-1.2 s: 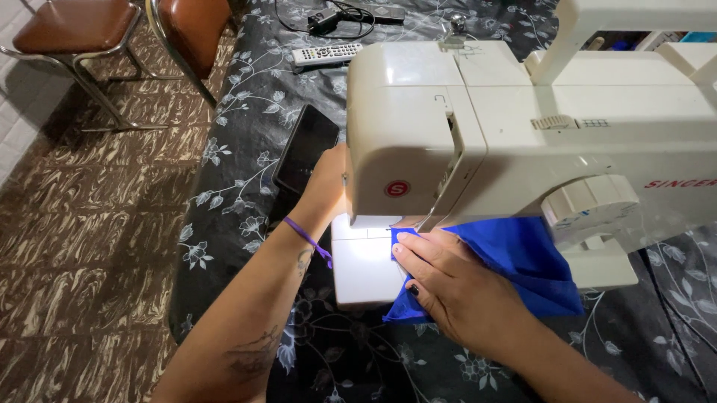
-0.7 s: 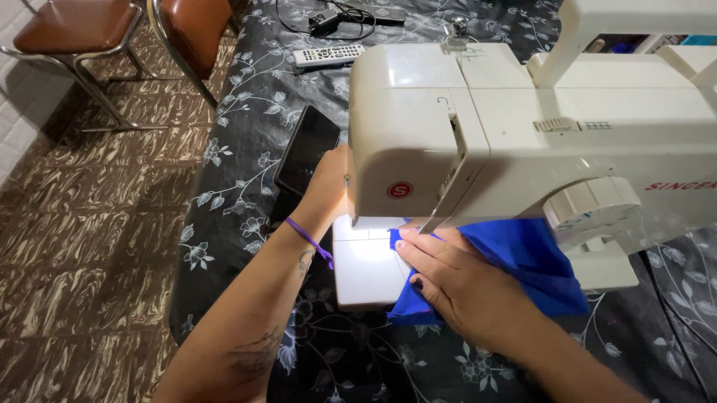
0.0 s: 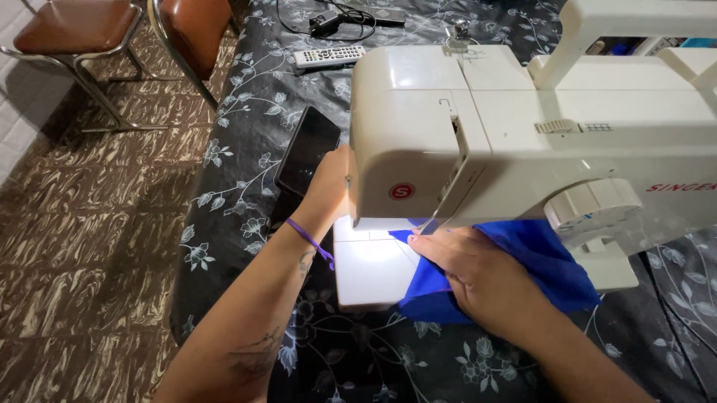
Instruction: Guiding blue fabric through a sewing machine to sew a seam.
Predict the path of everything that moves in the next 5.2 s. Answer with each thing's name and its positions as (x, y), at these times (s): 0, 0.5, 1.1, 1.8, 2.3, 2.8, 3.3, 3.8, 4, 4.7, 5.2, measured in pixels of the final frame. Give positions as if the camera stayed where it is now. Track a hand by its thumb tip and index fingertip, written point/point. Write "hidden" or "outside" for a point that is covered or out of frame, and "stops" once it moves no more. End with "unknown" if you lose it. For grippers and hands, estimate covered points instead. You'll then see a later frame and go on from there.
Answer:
blue fabric piece: (513, 249) (440, 278) (437, 283) (437, 270) (440, 272) (436, 266) (427, 267) (445, 265) (460, 280) (464, 276) (464, 276)
left hand: (351, 170)/(345, 169) (355, 167)/(342, 169) (357, 171)/(356, 182) (363, 170)/(361, 181) (345, 139)/(346, 140) (276, 135)/(279, 139) (240, 166)/(228, 165) (240, 174)/(237, 161) (266, 216)/(258, 213) (306, 215)/(292, 215) (339, 152)/(327, 163)
right hand: (447, 265)/(410, 243) (456, 254)/(419, 236) (441, 253)/(434, 236) (434, 201)/(430, 183) (490, 233)/(479, 207) outside unknown

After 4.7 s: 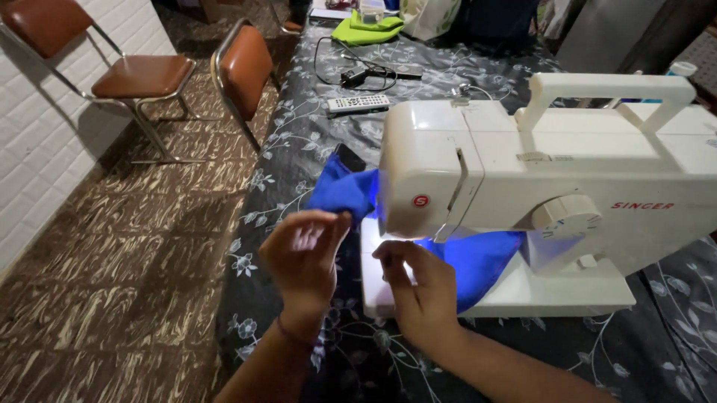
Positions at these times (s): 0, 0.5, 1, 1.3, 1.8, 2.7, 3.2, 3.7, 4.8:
blue fabric piece: (470, 260) (470, 260) (470, 260) (470, 260) (349, 262) (351, 389) (416, 399) (452, 385) outside
left hand: (347, 219)/(335, 219) (373, 173)/(363, 181) (373, 184)/(362, 194) (338, 180)/(334, 182) (353, 333)/(350, 339) (164, 342)/(175, 344) (198, 360)/(193, 353) (313, 311)/(320, 303) (357, 331)/(346, 307)
right hand: (392, 259)/(376, 257) (392, 255)/(379, 251) (388, 263)/(375, 266) (358, 301)/(359, 312) (380, 315)/(389, 279) (462, 358)/(456, 357) (705, 374)/(667, 362) (613, 311)/(608, 307) (442, 346)/(441, 330)

